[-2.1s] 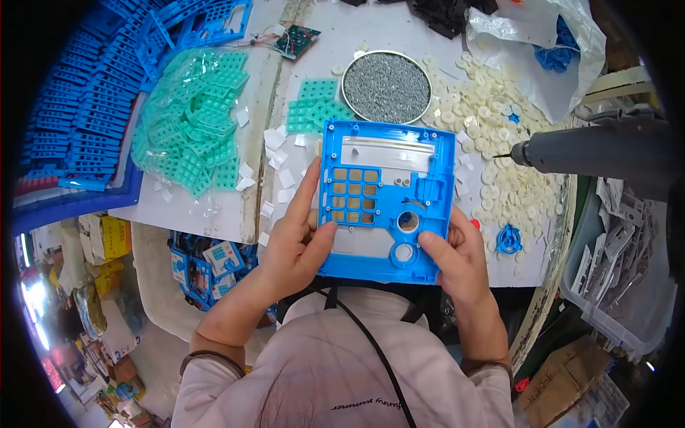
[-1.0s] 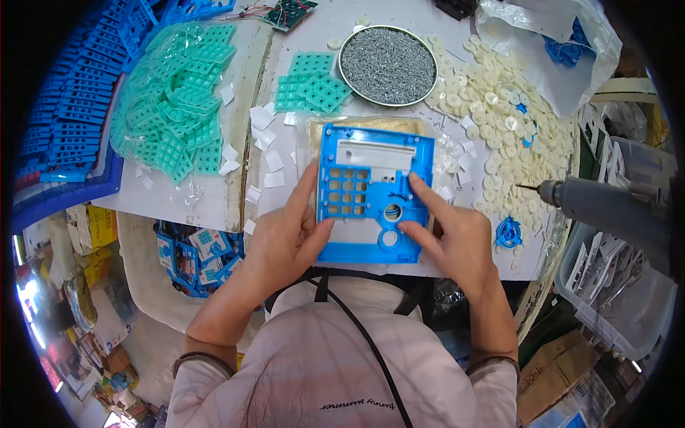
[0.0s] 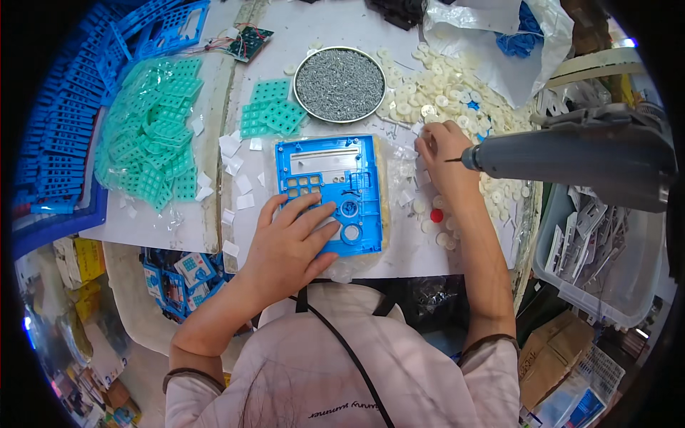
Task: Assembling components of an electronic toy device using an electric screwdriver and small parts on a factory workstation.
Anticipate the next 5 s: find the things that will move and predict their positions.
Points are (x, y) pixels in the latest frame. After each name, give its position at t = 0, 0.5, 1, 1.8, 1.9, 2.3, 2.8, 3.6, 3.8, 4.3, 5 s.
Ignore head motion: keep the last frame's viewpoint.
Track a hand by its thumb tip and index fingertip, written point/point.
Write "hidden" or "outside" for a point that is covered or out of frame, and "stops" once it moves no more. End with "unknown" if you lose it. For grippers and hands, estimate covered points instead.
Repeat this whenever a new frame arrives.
small white plastic disc: hidden (384, 261) (350, 212) (348, 205) stops
grey electric screwdriver: (567, 154) (567, 154) (567, 154) (567, 154) (567, 154) (567, 154) (544, 153) (511, 273) (493, 264) (483, 243) (463, 217)
left hand: (326, 258)/(334, 228) (370, 267)/(366, 263) (329, 232)/(333, 218) (334, 234)/(345, 213) (333, 234)/(344, 213) (334, 186)/(343, 168) (349, 75)/(339, 72) (355, 240)/(369, 227) (354, 246)/(367, 233) (347, 263)/(353, 219) (352, 252)/(350, 223)
right hand: (426, 141)/(429, 133) (397, 253)/(395, 243) (360, 213)/(368, 212) (358, 210)/(369, 215) (358, 210)/(369, 214) (510, 262)/(510, 241) (518, 149)/(508, 93) (501, 339)/(501, 281) (466, 336)/(464, 274) (450, 277)/(448, 225) (384, 225)/(397, 194)

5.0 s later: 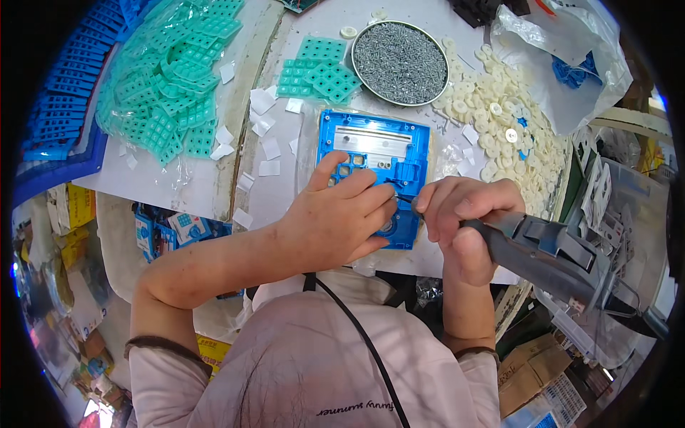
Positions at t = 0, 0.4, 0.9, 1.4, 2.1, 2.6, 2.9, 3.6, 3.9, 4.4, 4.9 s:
grey electric screwdriver: (530, 251) (511, 252) (553, 278) (611, 246) (613, 225) stops
green rubber keypad: hidden hidden hidden hidden (266, 100) (343, 207) (340, 182) (340, 176) stops
brown and green circuit board with wires: (300, 4) (300, 4) (300, 4) (300, 4) (300, 4) (300, 4) (300, 4) (300, 4) outside (271, 4) (264, 218)
left hand: (378, 244)/(384, 214) (376, 247)/(383, 216) (361, 241)/(379, 218) (212, 87)/(210, 83) (235, 104)/(252, 95) (290, 224)/(302, 207) (313, 219)/(324, 201) (287, 77)/(291, 60) outside (188, 28)/(210, 16) (216, 208)/(237, 201)
right hand: (452, 241)/(469, 209) (420, 236)/(440, 218) (497, 283)/(517, 220) (559, 215)/(604, 191) (398, 183)/(380, 161) (359, 199)/(352, 178) (351, 170)/(348, 151) (339, 251)/(334, 175) (337, 251)/(329, 179) (333, 153)/(342, 124) (280, 215)/(286, 175)

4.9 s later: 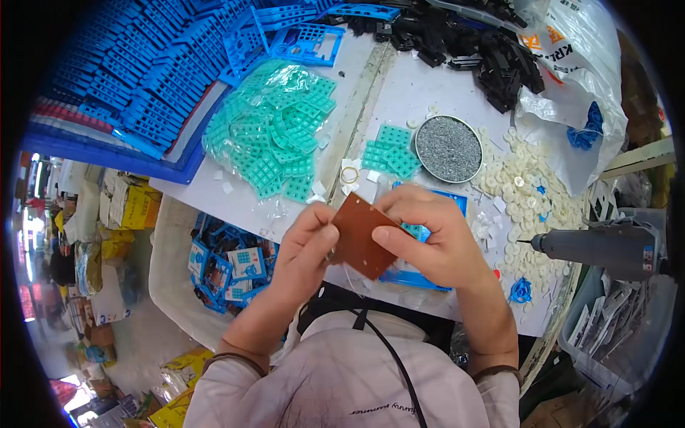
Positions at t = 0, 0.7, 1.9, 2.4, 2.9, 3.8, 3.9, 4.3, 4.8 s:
brown and green circuit board with wires: (366, 235) (339, 204) (352, 218) (362, 237) (329, 215) (346, 236) (354, 227) (353, 244) (408, 266)
left hand: (328, 228)/(340, 228) (316, 208)/(345, 199) (340, 230)/(354, 227) (347, 244)/(375, 239) (319, 227)/(337, 224) (330, 243)/(349, 224) (336, 234)/(357, 222) (331, 250)/(351, 244) (373, 301)/(386, 265)
right hand: (379, 232)/(383, 211) (428, 199)/(436, 185) (405, 268)/(397, 262) (373, 237)/(369, 210) (394, 258)/(396, 247) (380, 261)/(361, 229) (381, 261)/(363, 233) (498, 340)/(494, 326) (409, 280)/(408, 241)

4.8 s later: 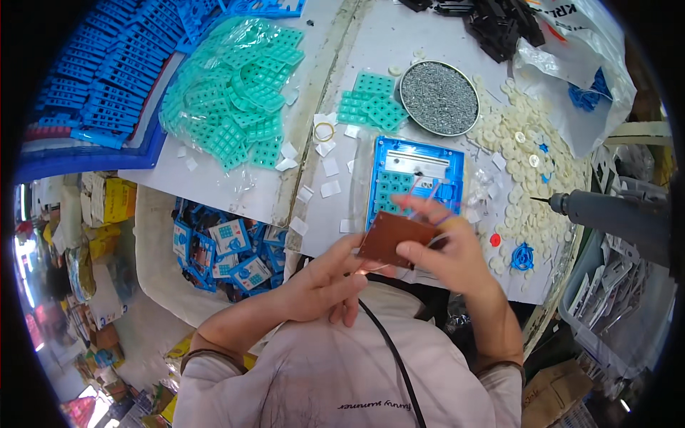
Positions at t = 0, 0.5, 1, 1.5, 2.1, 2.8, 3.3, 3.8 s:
grey electric screwdriver: (614, 217) (614, 217) (614, 217) (614, 217) (614, 217) (566, 236) (543, 255) (538, 215)
brown and green circuit board with wires: (397, 241) (397, 195) (396, 191) (392, 189) (396, 194) stops
left hand: (359, 279)/(372, 235) (363, 291)/(373, 235) (380, 260)/(384, 217) (377, 253)/(386, 215) (428, 102)/(423, 96) (421, 192)/(415, 188) (410, 221)/(404, 215) (384, 221)/(374, 215)
right hand: (399, 253)/(395, 206) (407, 200)/(399, 168) (415, 190)/(434, 123) (405, 234)/(399, 194) (441, 257)/(440, 219) (544, 238)/(551, 189) (485, 272)/(504, 222) (464, 202)/(486, 175)

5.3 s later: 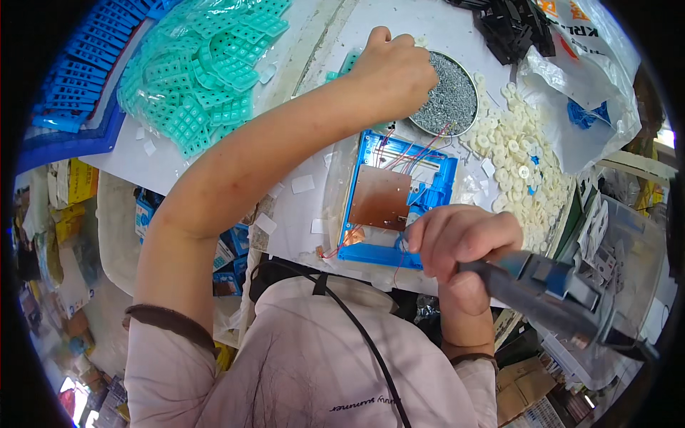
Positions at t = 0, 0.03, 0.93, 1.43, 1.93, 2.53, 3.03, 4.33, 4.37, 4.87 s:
grey electric screwdriver: (524, 284) (517, 284) (526, 301) (505, 290) (506, 242) (500, 223) (508, 256) (526, 224) (540, 226) (591, 220)
left hand: (413, 84)/(418, 83) (415, 84)/(418, 84) (371, 196)/(372, 192) (362, 233)/(359, 230) (353, 246)/(356, 220) (356, 245)/(361, 226) (360, 205)/(363, 195) (349, 260)/(343, 241) (343, 260)/(338, 243) (331, 197)/(325, 195)
right hand: (445, 292)/(465, 250) (438, 292)/(459, 251) (475, 346)/(486, 292) (462, 346)/(472, 281) (421, 253)/(447, 204) (378, 213)/(410, 178) (430, 279)/(451, 215) (418, 229)/(445, 161) (465, 243)/(488, 152) (383, 250)/(388, 243)

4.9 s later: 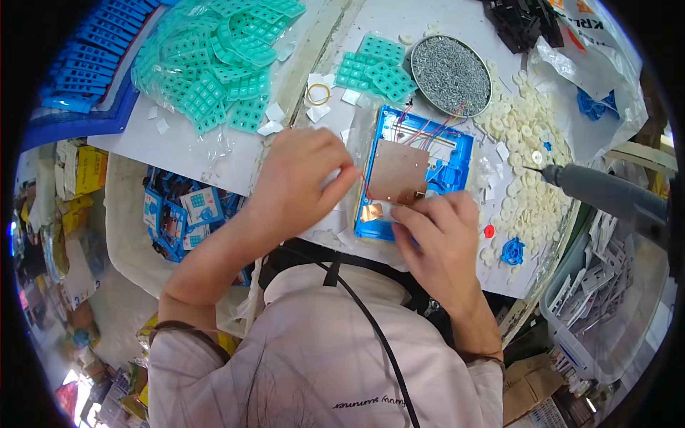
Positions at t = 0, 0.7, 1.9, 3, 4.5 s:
left hand: (350, 173)/(344, 170) (392, 228)/(404, 210) (378, 217)/(380, 207) (378, 219)/(382, 210) (404, 233)/(402, 222)
right hand: (403, 228)/(409, 219) (413, 232)/(420, 222) (399, 216)/(402, 215) (400, 221)/(404, 220) (414, 233)/(417, 231)

